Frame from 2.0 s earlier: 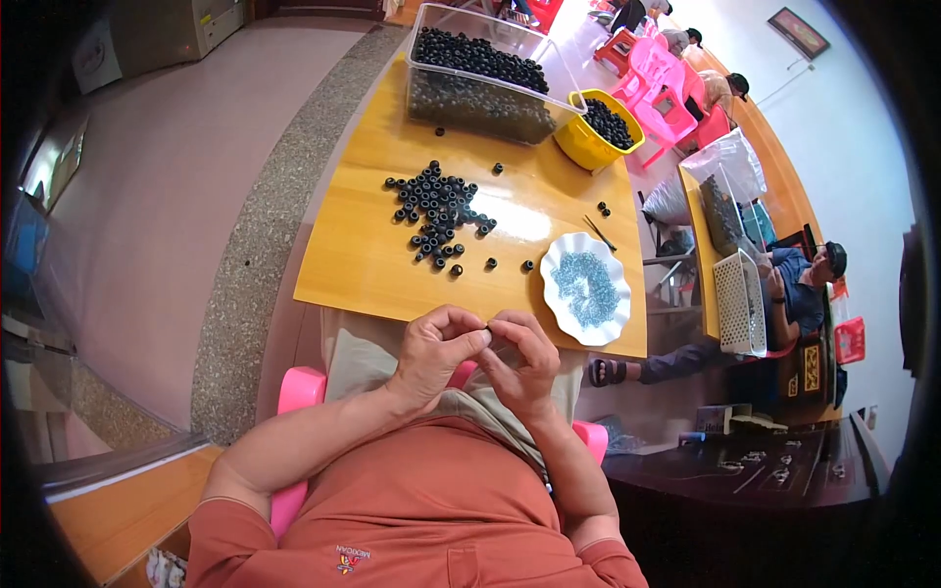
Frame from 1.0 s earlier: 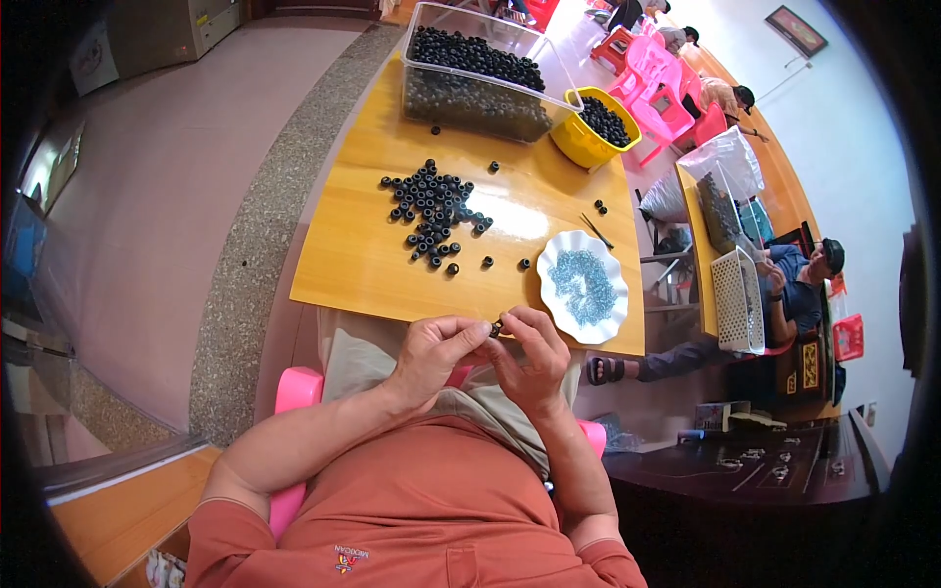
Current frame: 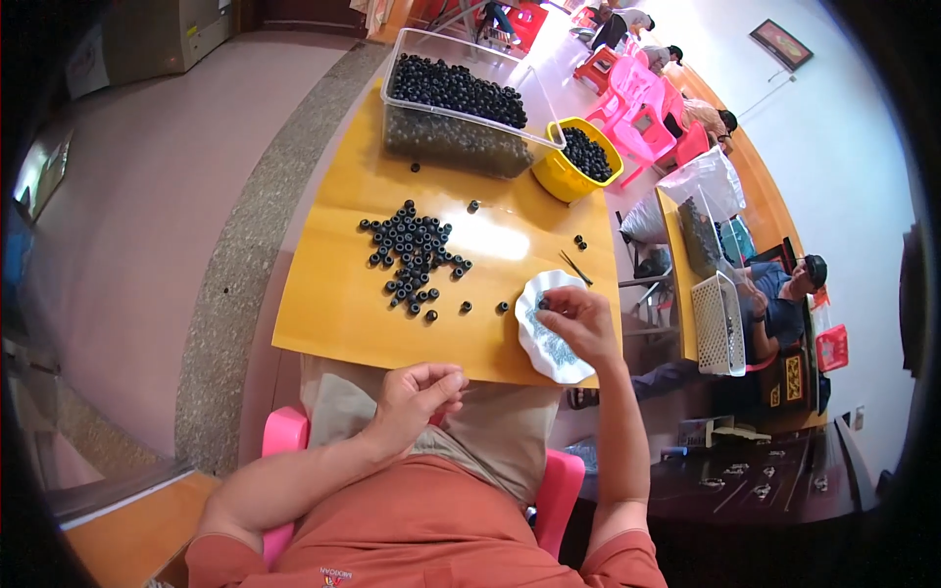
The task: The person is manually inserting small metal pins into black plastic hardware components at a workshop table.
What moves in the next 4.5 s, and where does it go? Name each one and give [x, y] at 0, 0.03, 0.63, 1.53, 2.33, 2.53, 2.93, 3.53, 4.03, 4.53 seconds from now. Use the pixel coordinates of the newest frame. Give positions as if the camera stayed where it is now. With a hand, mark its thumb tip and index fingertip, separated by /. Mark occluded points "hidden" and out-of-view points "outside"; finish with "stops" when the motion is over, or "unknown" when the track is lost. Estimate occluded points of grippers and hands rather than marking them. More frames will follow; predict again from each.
black plastic cap assembly: [544, 304] [548, 298] [590, 206] [591, 175] hidden hidden hidden hidden hidden hidden
small black plastic stem: hidden hidden hidden hidden [466, 268] [468, 268] [475, 306] [470, 378] hidden hidden
left hand: [454, 374]/[460, 373] [455, 376]/[461, 375] [447, 381]/[454, 377] [451, 380]/[456, 378] [455, 386]/[463, 384] [459, 386]/[465, 383] [452, 371]/[457, 365] [462, 378]/[461, 369] [469, 397]/[466, 381] [468, 399]/[468, 387]
right hand: [535, 319]/[539, 303] [544, 309]/[548, 292] [588, 208]/[589, 202] [591, 180]/[593, 174] [471, 279]/[471, 260] [470, 278]/[470, 264] [474, 315]/[478, 302] [454, 393]/[464, 376] [466, 415]/[460, 395] [470, 416]/[469, 395]

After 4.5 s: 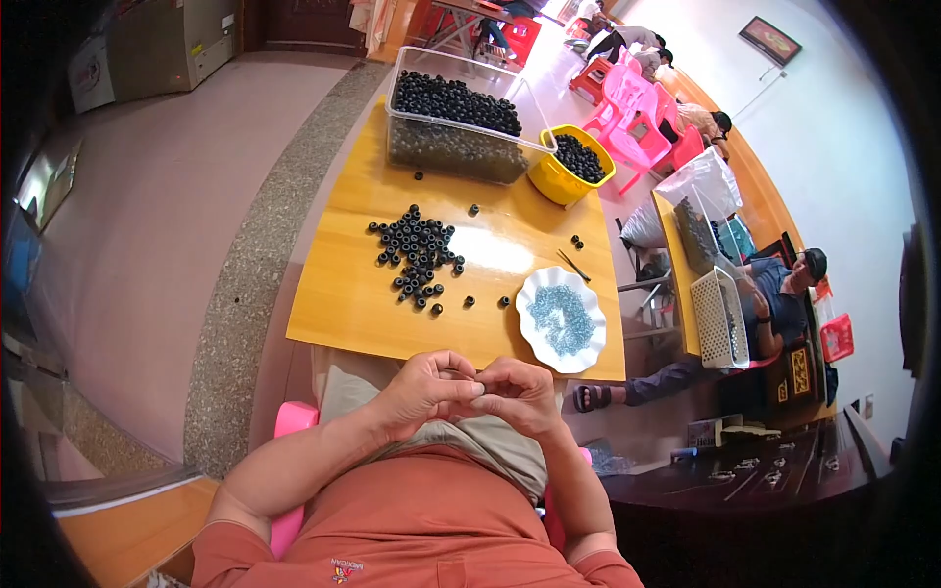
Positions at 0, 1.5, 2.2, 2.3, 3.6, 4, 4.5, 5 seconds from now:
tiny translucent blue ring: hidden hidden hidden hidden hidden hidden [553, 316] [527, 350]
right hand: [476, 403]/[475, 383] [472, 396]/[476, 383] [551, 336]/[549, 324] [551, 331]/[546, 321] [551, 326]/[549, 321] [552, 328]/[552, 319] [559, 323]/[557, 316] [528, 358]/[531, 349]

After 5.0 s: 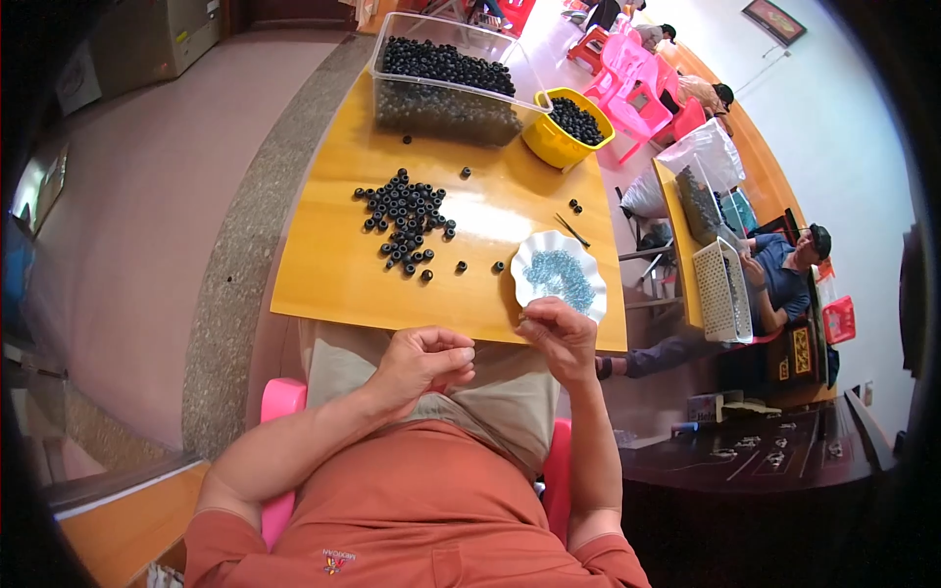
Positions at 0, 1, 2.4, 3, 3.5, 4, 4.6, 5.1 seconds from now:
small black plastic stem: hidden hidden [471, 353] [480, 334] [492, 317] [496, 310] [496, 326] [492, 326]
tiny translucent blue ring: [523, 318] hidden [473, 352] [481, 333] hidden hidden hidden hidden
left hand: [464, 353]/[466, 347] [466, 356]/[463, 353] [462, 351]/[463, 346] [475, 331]/[474, 329] [490, 315]/[489, 313] [492, 308]/[492, 306] [490, 324]/[491, 321] [485, 325]/[489, 323]
right hand: [525, 326]/[527, 316] [475, 368]/[479, 355] [473, 359]/[475, 349] [487, 338]/[489, 331] [496, 320]/[495, 318] [505, 315]/[505, 308] [501, 331]/[506, 321] [500, 331]/[501, 318]

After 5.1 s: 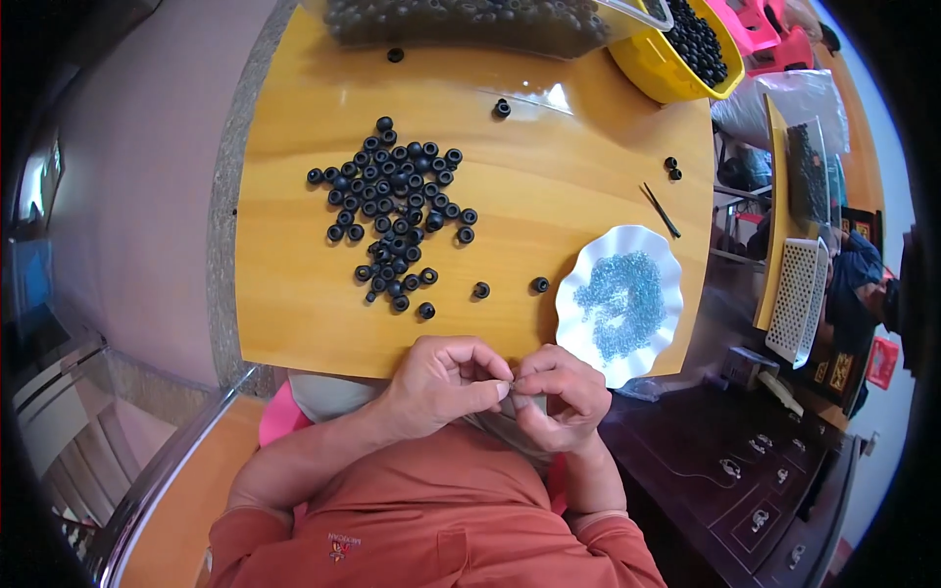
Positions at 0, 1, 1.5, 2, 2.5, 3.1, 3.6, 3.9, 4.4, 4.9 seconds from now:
small black plastic stem: [510, 387] [514, 372] [514, 376] [508, 365] [507, 358] [507, 352] stops
tiny translucent blue ring: hidden [518, 372] [515, 376] [509, 363] [509, 358] [509, 351] stops
left hand: [500, 386]/[508, 375] [498, 374]/[513, 358] [502, 379]/[511, 366] [500, 371]/[506, 357] [495, 363]/[508, 343] [494, 361]/[507, 340] [494, 363]/[507, 341] [496, 364]/[508, 341] [493, 362]/[505, 339] [490, 356]/[503, 338]
right hand: [520, 392]/[522, 386] [517, 371]/[526, 365] [519, 379]/[522, 371] [509, 379]/[513, 363] [508, 277]/[508, 255] [465, 222]/[444, 202] [457, 224]/[451, 205] [463, 225]/[450, 197] [452, 224]/[430, 202] [455, 226]/[439, 214]

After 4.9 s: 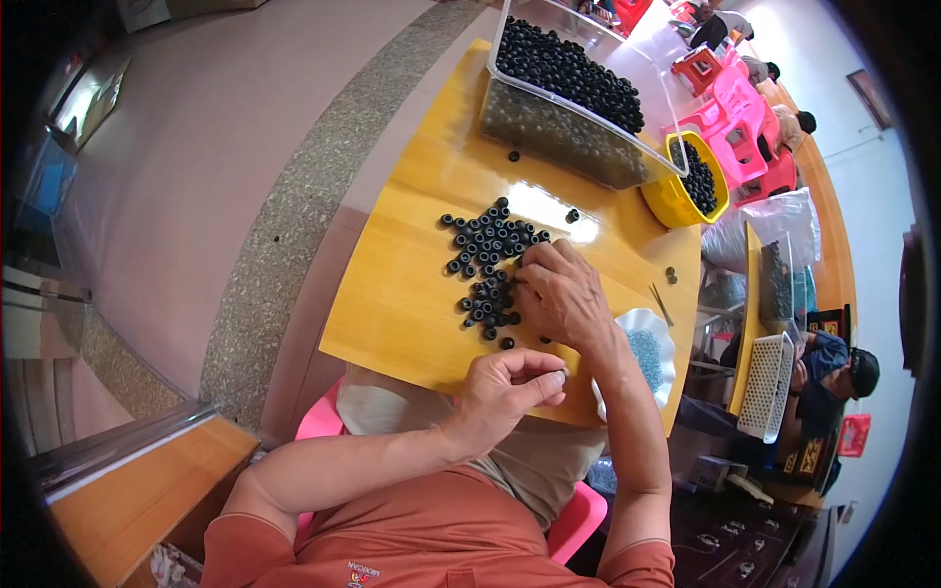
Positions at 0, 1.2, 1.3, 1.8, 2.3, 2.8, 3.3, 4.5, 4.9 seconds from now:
small black plastic stem: [565, 375] [556, 364] [555, 363] [556, 360] [550, 351] [551, 353] [554, 356] [575, 345] [573, 354]
black plastic cap: hidden [572, 321] [573, 322] [562, 359] [560, 353] [557, 348] [557, 350] [579, 344] [577, 352]
left hand: [556, 377]/[563, 367] [549, 367]/[552, 354] [549, 367]/[552, 354] [547, 361]/[551, 352] [542, 356]/[544, 345] [546, 357]/[549, 347] [545, 361]/[548, 351] [568, 350]/[569, 342] [567, 360]/[570, 350]
right hand: [531, 288]/[522, 276] [575, 322]/[575, 317] [577, 324]/[576, 322] [566, 362]/[567, 356] [564, 351]/[567, 344] [560, 352]/[562, 346] [561, 356]/[561, 348] [582, 350]/[585, 340] [579, 359]/[582, 349]

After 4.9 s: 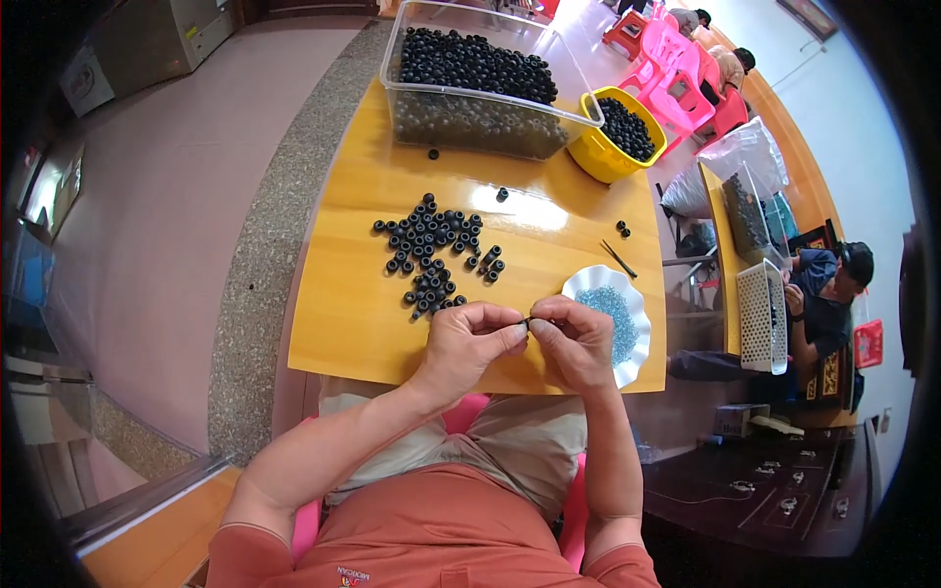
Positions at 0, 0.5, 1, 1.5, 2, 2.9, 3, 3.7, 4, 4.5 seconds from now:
right hand: [533, 327]/[534, 317] [538, 334]/[538, 324] [537, 338]/[536, 326] [546, 337]/[547, 326] [535, 338]/[537, 329] [511, 347]/[527, 320] [511, 347]/[526, 321] [505, 348]/[518, 321] [513, 341]/[530, 315] [516, 342]/[535, 316]

